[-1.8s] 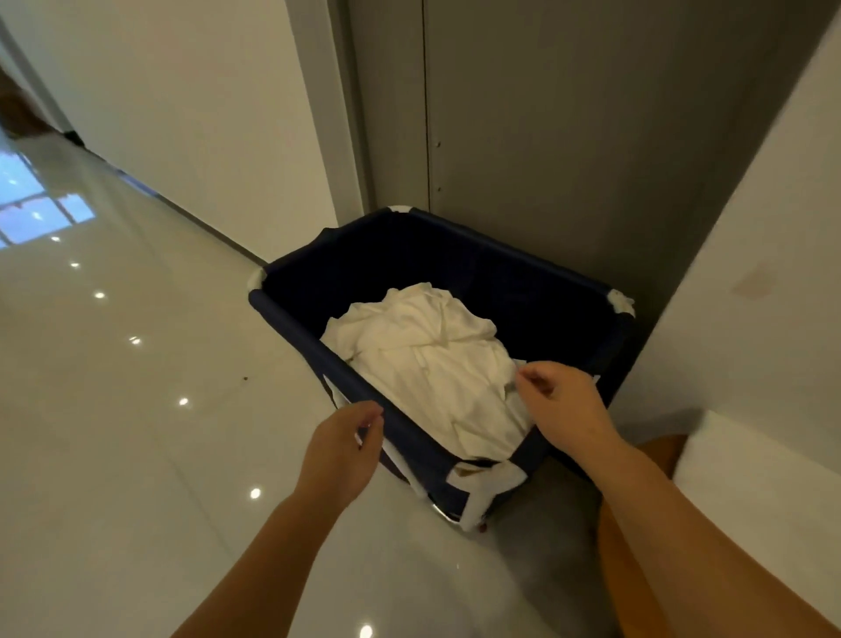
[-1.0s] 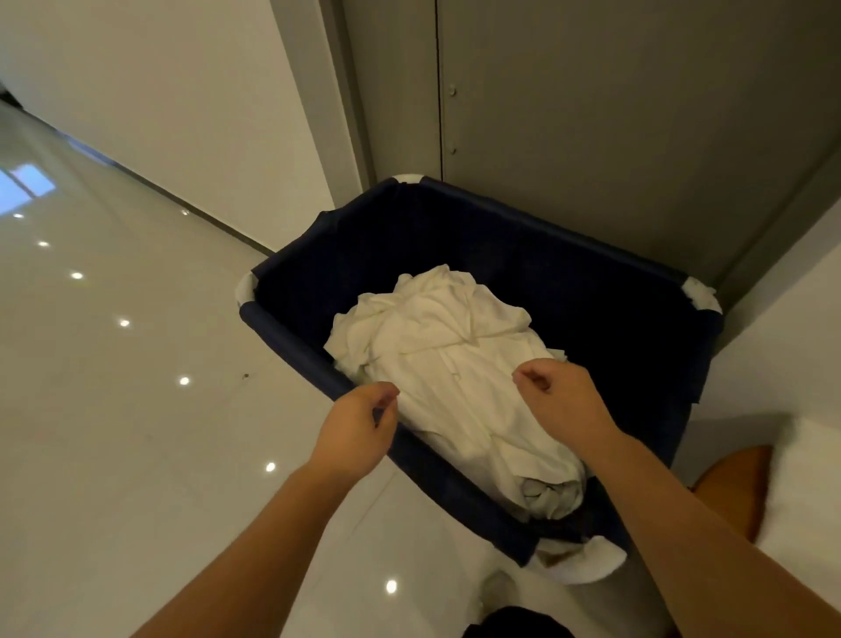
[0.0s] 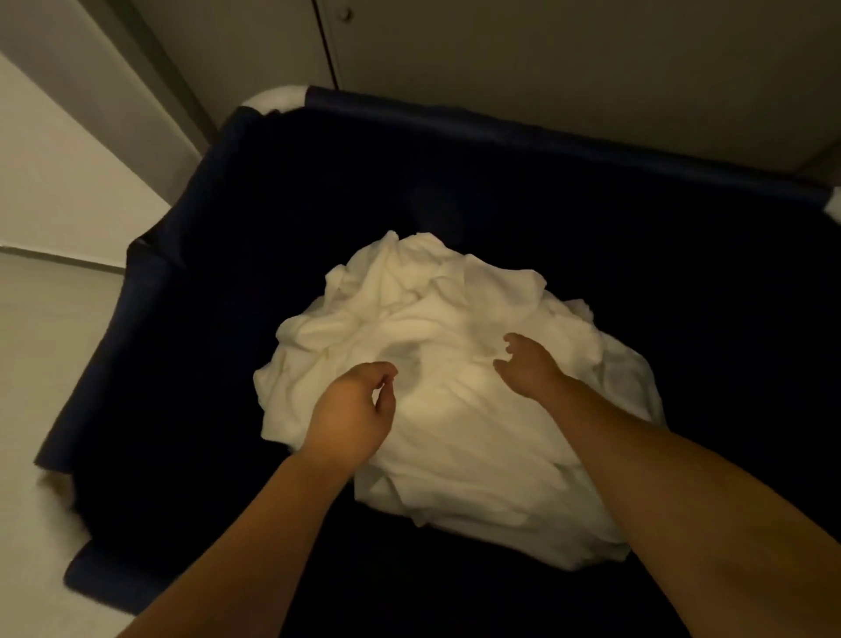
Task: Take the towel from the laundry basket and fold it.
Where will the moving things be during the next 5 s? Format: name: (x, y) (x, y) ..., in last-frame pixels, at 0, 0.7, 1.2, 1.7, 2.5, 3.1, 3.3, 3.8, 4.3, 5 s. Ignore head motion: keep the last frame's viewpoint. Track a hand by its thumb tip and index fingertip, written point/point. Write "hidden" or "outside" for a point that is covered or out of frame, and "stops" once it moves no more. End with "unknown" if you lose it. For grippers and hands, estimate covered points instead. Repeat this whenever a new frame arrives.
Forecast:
white towel: (467, 414) (476, 396) (616, 423) hidden hidden hidden hidden hidden hidden hidden
left hand: (384, 386)/(391, 370) (427, 367)/(424, 349) (672, 345)/(715, 340) unknown
right hand: (490, 359)/(506, 335) (483, 305)/(479, 318) (815, 226)/(821, 214) unknown

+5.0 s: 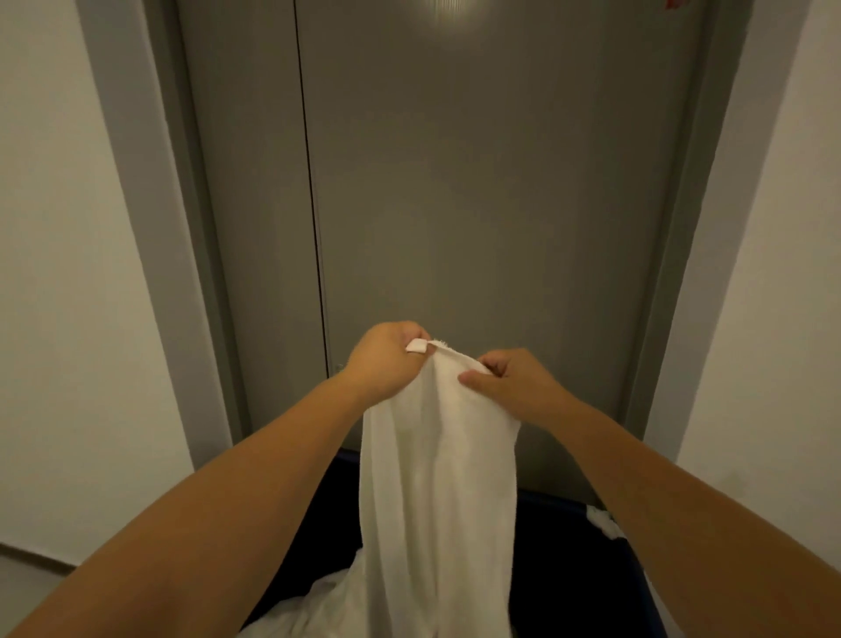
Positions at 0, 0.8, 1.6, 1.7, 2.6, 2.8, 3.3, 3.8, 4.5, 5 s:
white towel: (440, 493) (405, 471) (479, 513) (478, 506) (427, 528) (442, 534) (463, 519) (441, 484) (476, 529) (460, 494)
left hand: (422, 341)/(430, 349) (281, 283)/(288, 290) (456, 370)/(453, 388) (438, 346)/(446, 358) (356, 347)/(361, 354) (426, 384)/(422, 362) (442, 365)/(457, 374) (382, 298)/(393, 292) (469, 393)/(468, 381) (418, 326)/(432, 323)
right hand: (457, 375)/(467, 387) (518, 393)/(517, 400) (467, 351)/(457, 356) (473, 370)/(478, 380) (496, 376)/(488, 387) (461, 370)/(454, 375) (472, 392)/(478, 401) (521, 414)/(520, 440) (476, 372)/(470, 386) (527, 421)/(531, 444)

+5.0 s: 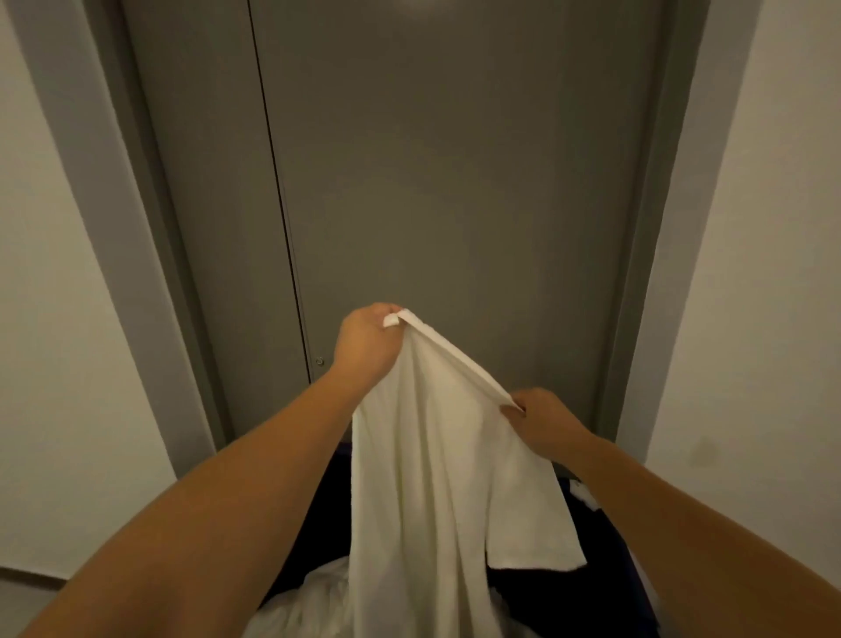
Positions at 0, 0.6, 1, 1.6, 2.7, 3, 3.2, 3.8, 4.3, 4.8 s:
white towel: (440, 480) (445, 520) (462, 522) (436, 504) (454, 542) (454, 543) (454, 544) (444, 517) (471, 448) (504, 444)
left hand: (390, 314)/(404, 310) (393, 361)/(401, 354) (441, 389)/(446, 398) (407, 365)/(400, 363) (454, 379)/(470, 390) (451, 384)/(461, 390) (452, 385)/(449, 382) (465, 405)/(458, 405) (438, 326)/(431, 338) (444, 393)/(442, 404)
right hand: (505, 403)/(509, 426) (487, 368)/(500, 397) (463, 388)/(484, 405) (514, 391)/(515, 413) (454, 388)/(463, 396) (453, 390)/(455, 372) (454, 389)/(462, 383) (464, 328)/(472, 326) (509, 233)/(514, 233) (543, 201)/(550, 201)

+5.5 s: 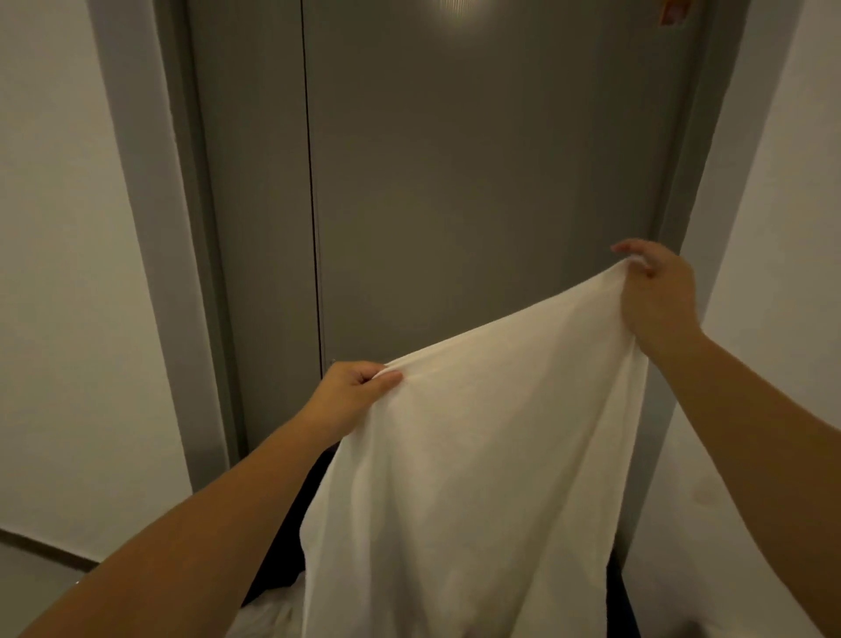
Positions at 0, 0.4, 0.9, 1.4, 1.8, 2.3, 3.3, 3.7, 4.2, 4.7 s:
white towel: (480, 467) (474, 492) (448, 520) (472, 521) (478, 529) (479, 533) (501, 496) (484, 505) (472, 512) (469, 545)
left hand: (397, 372)/(404, 385) (415, 367)/(414, 366) (451, 383)/(434, 373) (434, 407)/(436, 398) (445, 403)/(453, 385) (452, 411)/(454, 404) (381, 519)/(362, 539) (336, 539)/(307, 560) (306, 509)/(306, 515) (340, 508)/(333, 531)
right hand: (639, 272)/(608, 251) (556, 302)/(538, 300) (454, 393)/(458, 400) (466, 370)/(470, 377) (473, 371)/(477, 378) (474, 372)/(477, 378) (528, 314)/(533, 312) (525, 329)/(532, 331) (529, 340)/(535, 344) (527, 369)/(520, 366)

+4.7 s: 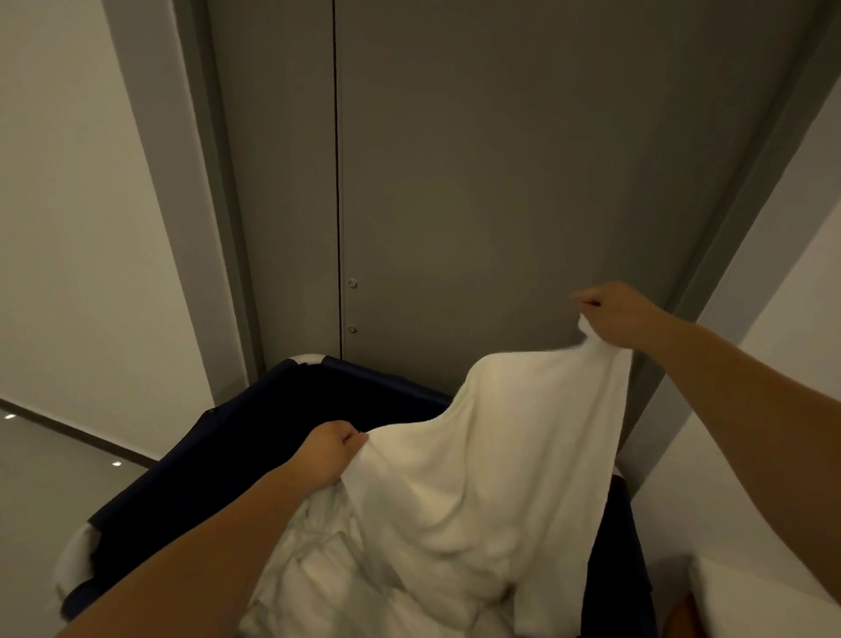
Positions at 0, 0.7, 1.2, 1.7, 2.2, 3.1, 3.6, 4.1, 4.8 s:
white towel: (499, 480) (496, 516) (513, 533) (518, 545) (537, 507) (555, 450) (583, 429) (617, 451) (468, 383)
left hand: (364, 432)/(357, 453) (479, 403)/(474, 426) (497, 387)/(501, 406) (513, 394)/(518, 417) (468, 416)/(468, 406) (451, 448)/(429, 452) (506, 451)/(519, 370) (451, 433)/(448, 428) (367, 187)/(362, 186)
right hand: (584, 305)/(573, 300) (504, 389)/(495, 387) (510, 392)/(502, 389) (524, 446)/(529, 409) (590, 364)/(577, 354) (653, 264)/(632, 264) (681, 274)/(674, 275) (718, 286)/(712, 293) (662, 252)/(644, 249)

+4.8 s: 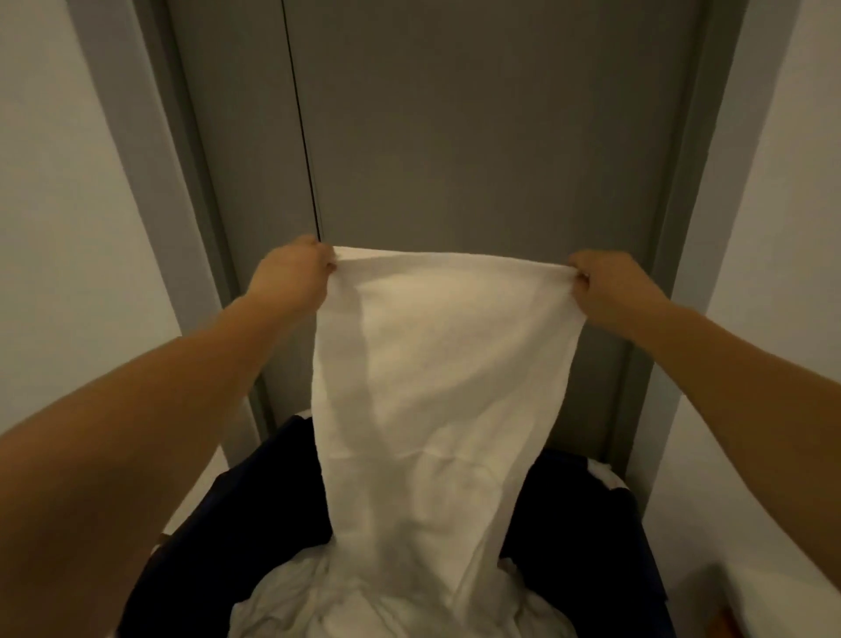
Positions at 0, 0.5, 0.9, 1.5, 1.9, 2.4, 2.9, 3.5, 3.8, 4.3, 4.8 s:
white towel: (434, 408) (478, 353) (650, 322) outside hidden outside outside outside outside outside outside
left hand: (326, 256)/(324, 255) (361, 162)/(358, 166) (513, 24)/(499, 30) outside outside outside outside outside (819, 428)/(808, 435) outside outside
right hand: (578, 271)/(566, 271) (669, 162)/(657, 149) outside unknown

